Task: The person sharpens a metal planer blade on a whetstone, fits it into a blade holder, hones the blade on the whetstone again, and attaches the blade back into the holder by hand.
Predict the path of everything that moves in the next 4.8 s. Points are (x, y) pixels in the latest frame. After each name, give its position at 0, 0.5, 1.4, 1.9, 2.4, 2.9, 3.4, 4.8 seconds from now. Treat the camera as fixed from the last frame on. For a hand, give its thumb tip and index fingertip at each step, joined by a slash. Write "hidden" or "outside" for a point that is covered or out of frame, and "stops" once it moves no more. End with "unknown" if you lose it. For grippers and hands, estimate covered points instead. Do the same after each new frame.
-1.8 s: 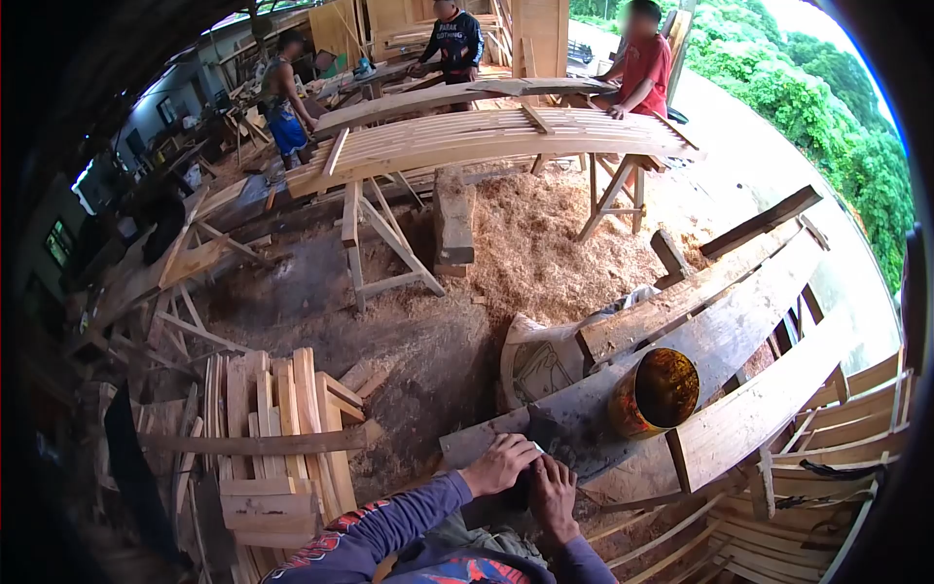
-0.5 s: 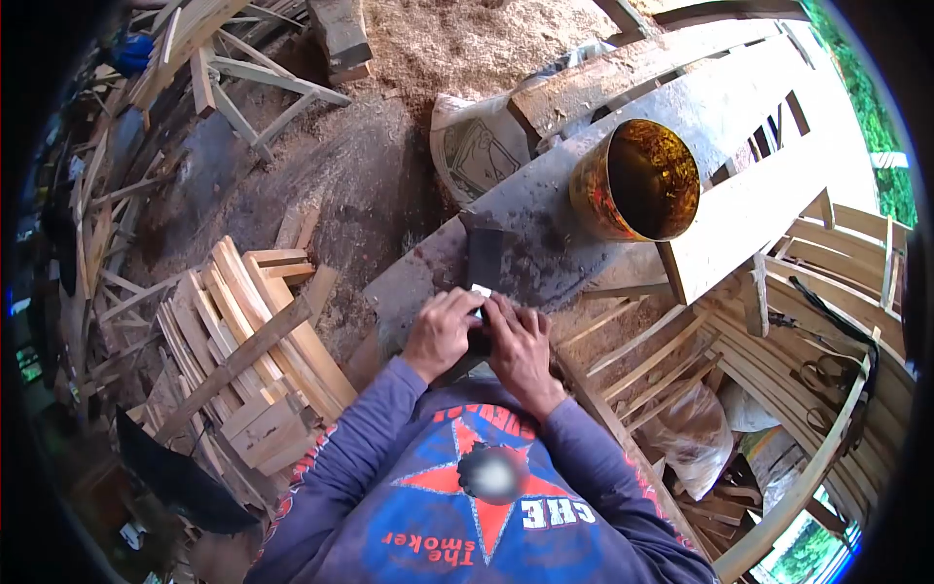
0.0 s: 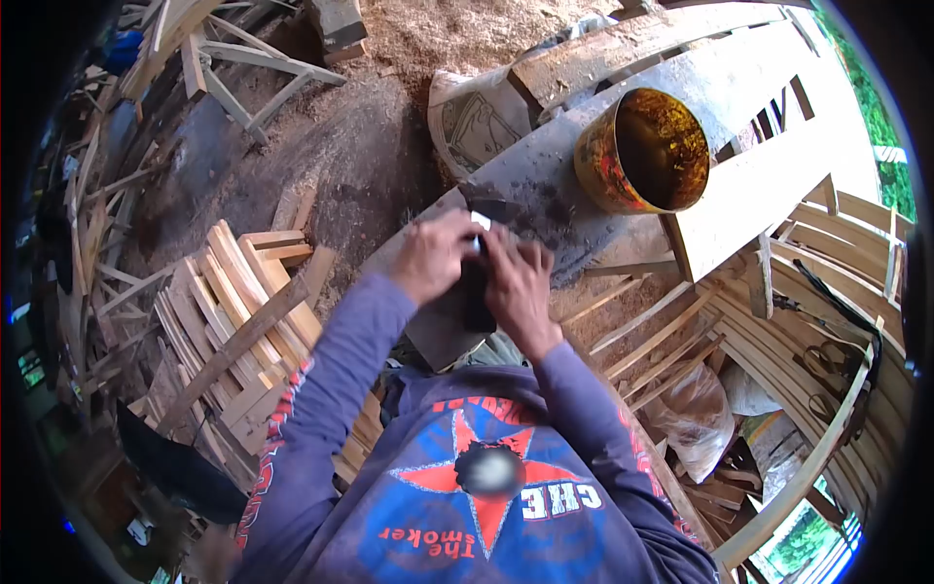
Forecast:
metal planer blade in black sharpening holder: (479, 234) (483, 241) (483, 266) (483, 233) (479, 238) (482, 258) (487, 217) (482, 260)
left hand: (473, 250)/(482, 234) (474, 256)/(481, 242) (473, 280)/(480, 264) (474, 250)/(480, 234) (471, 251)/(476, 237) (472, 276)/(479, 260) (470, 231)/(477, 215) (473, 273)/(479, 261)
right hand: (489, 266)/(484, 234) (495, 278)/(487, 241) (495, 300)/(489, 264) (496, 274)/(489, 236) (494, 281)/(488, 240) (497, 302)/(490, 259) (493, 263)/(487, 216) (494, 305)/(487, 263)

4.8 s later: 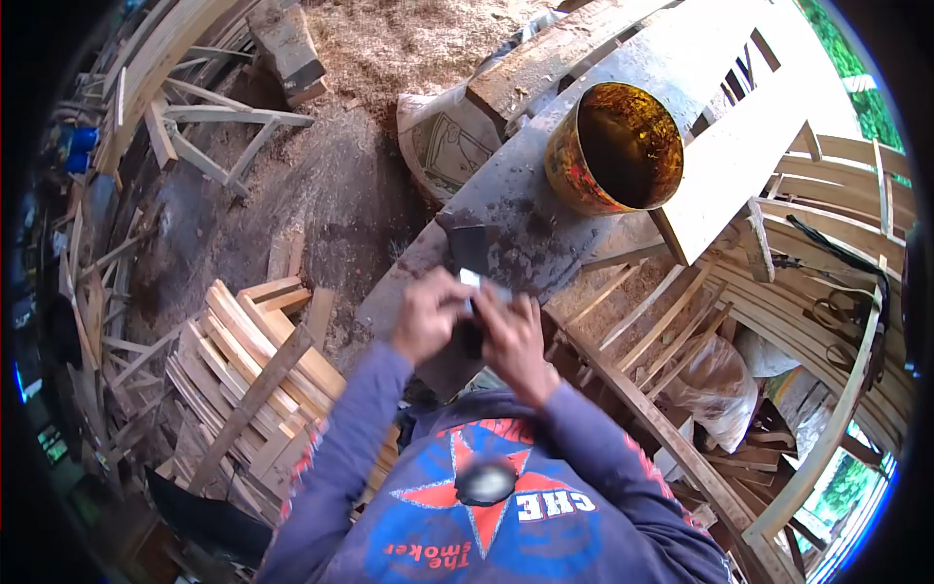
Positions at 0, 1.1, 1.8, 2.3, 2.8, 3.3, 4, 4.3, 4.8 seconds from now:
metal planer blade in black sharpening holder: (473, 289) (457, 267) (447, 244) (465, 290) (457, 277) (463, 304) (458, 294) (455, 296) (438, 270)
left hand: (466, 304)/(469, 292) (449, 284)/(451, 271) (441, 267)/(445, 258) (460, 304)/(458, 293) (439, 271)/(422, 275) (467, 305)/(473, 322) (460, 294)/(462, 308) (457, 293)/(460, 306) (440, 265)/(445, 293)
right hand: (493, 329)/(478, 290) (477, 299)/(458, 268) (471, 282)/(450, 254) (479, 313)/(466, 292) (476, 299)/(471, 270) (482, 330)/(483, 299) (478, 315)/(474, 286) (477, 310)/(469, 283) (463, 288)/(456, 260)

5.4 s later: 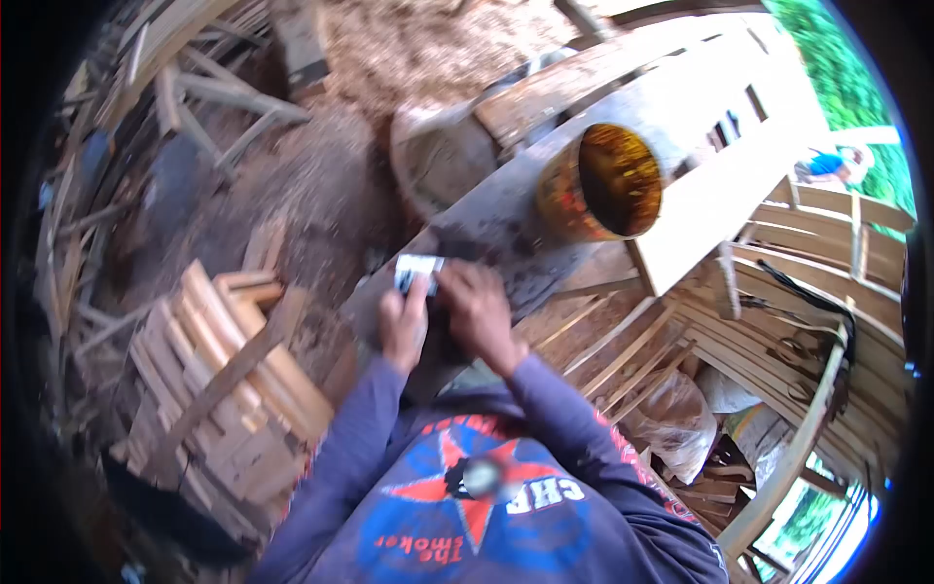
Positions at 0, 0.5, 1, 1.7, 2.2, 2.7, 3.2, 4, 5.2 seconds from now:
metal planer blade in black sharpening holder: (419, 274) (419, 287) (413, 296) (484, 425) (503, 437) (498, 426) (498, 417) (492, 396) (489, 411)
left hand: (420, 279)/(423, 307) (409, 283)/(420, 292) (403, 295)/(423, 312) (464, 427)/(472, 402) (479, 433)/(496, 415) (465, 426)/(488, 407) (476, 420)/(488, 406) (465, 389)/(479, 376) (456, 408)/(474, 396)
right hand: (444, 298)/(440, 273) (457, 318)/(441, 286) (448, 325)/(426, 295) (486, 415)/(491, 368) (506, 422)/(517, 383) (490, 417)/(507, 371) (491, 404)/(506, 354) (493, 380)/(504, 339) (519, 415)/(537, 405)

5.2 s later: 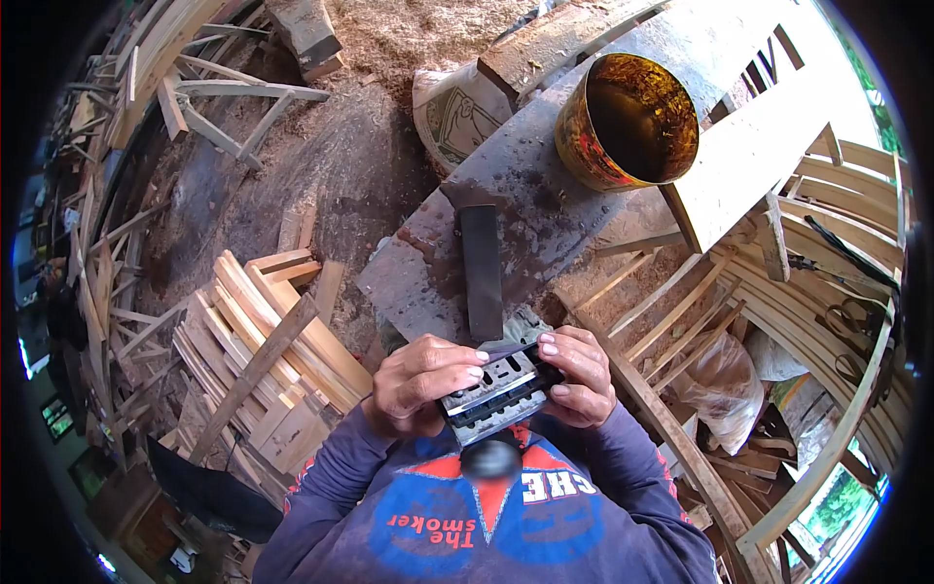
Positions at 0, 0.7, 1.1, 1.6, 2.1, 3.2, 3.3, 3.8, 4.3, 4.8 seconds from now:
metal planer blade in black sharpening holder: (495, 391) (483, 373) (641, 223) (626, 128) (646, 141) (475, 280) (475, 278) (470, 234) (472, 247) (471, 278)
left hand: (459, 387)/(474, 375) (457, 373)/(464, 345) (489, 374)/(469, 302) (412, 381)/(396, 349) (450, 357)/(443, 330) (472, 286)/(458, 260) (470, 285)/(458, 260) (468, 243)/(459, 228) (474, 256)/(463, 248) (478, 285)/(463, 275)
right hand: (533, 395)/(550, 386) (502, 372)/(505, 334) (643, 235)/(667, 208) (628, 123)/(632, 126) (668, 154)/(670, 152) (482, 304)/(493, 269) (478, 301)/(489, 266) (474, 271)/(486, 234) (482, 277)/(484, 236) (485, 296)/(479, 260)

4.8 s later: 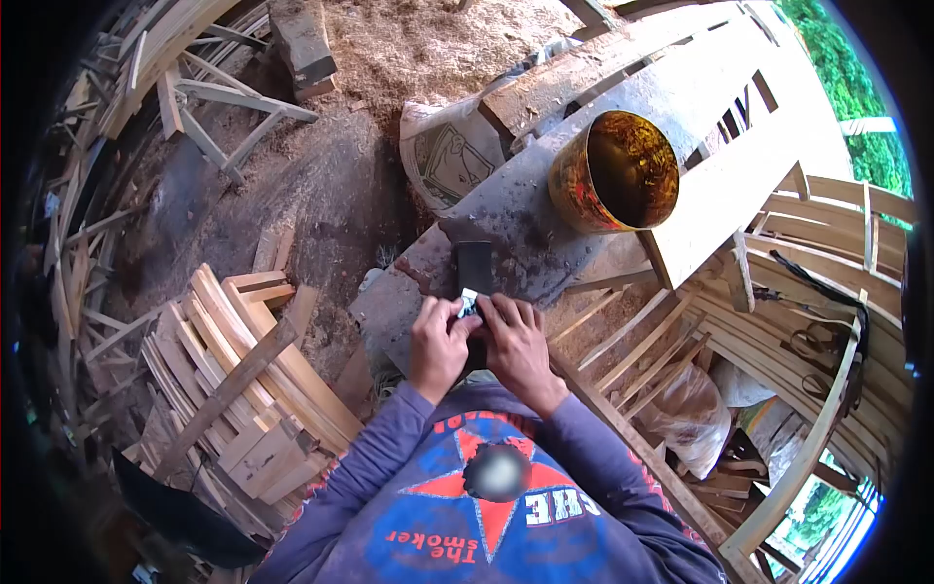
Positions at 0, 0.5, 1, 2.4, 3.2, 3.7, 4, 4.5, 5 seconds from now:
metal planer blade in black sharpening holder: (468, 310) (465, 274) (466, 273) (467, 313) (463, 268) (470, 312) (471, 309) (464, 266) (466, 290)
left hand: (475, 317)/(461, 306) (464, 286)/(461, 274) (466, 285)/(469, 269) (466, 317)/(465, 307) (460, 281)/(461, 265) (468, 322)/(466, 308) (470, 318)/(467, 302) (462, 272)/(456, 257) (462, 294)/(458, 272)
right hand: (480, 327)/(478, 293) (478, 302)/(477, 269) (476, 300)/(473, 268) (478, 331)/(470, 302) (464, 292)/(464, 263) (476, 332)/(477, 301) (477, 324)/(476, 299) (466, 287)/(467, 259) (471, 307)/(468, 277)

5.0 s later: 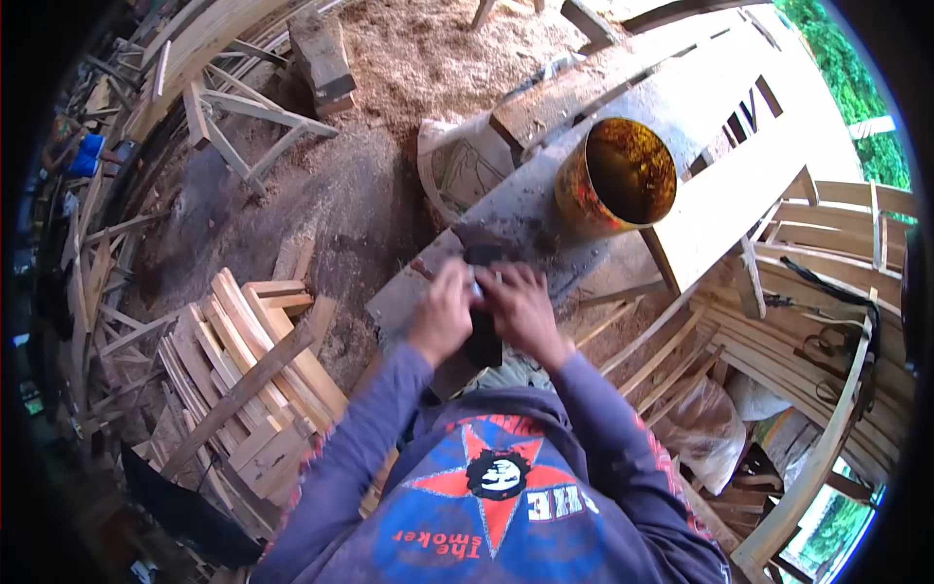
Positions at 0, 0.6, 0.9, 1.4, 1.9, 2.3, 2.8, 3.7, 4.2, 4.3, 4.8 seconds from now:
metal planer blade in black sharpening holder: (476, 288) (475, 295) (472, 301) (479, 307) (464, 275) (466, 298) (469, 271) (477, 278) (475, 311) (469, 287) (481, 310)
left hand: (472, 292)/(469, 272) (471, 301)/(467, 286) (470, 312)/(466, 293) (477, 320)/(478, 298) (464, 289)/(461, 265) (472, 316)/(468, 292) (465, 285)/(469, 260) (465, 291)/(475, 271) (475, 324)/(475, 301) (470, 303)/(468, 283) (471, 324)/(479, 304)
right hand: (481, 304)/(478, 276) (486, 319)/(483, 288) (487, 323)/(487, 290) (496, 328)/(493, 298) (487, 297)/(478, 270) (494, 313)/(482, 287) (490, 291)/(482, 262) (488, 302)/(489, 273) (493, 326)/(486, 300) (488, 306)/(483, 278) (494, 331)/(494, 305)

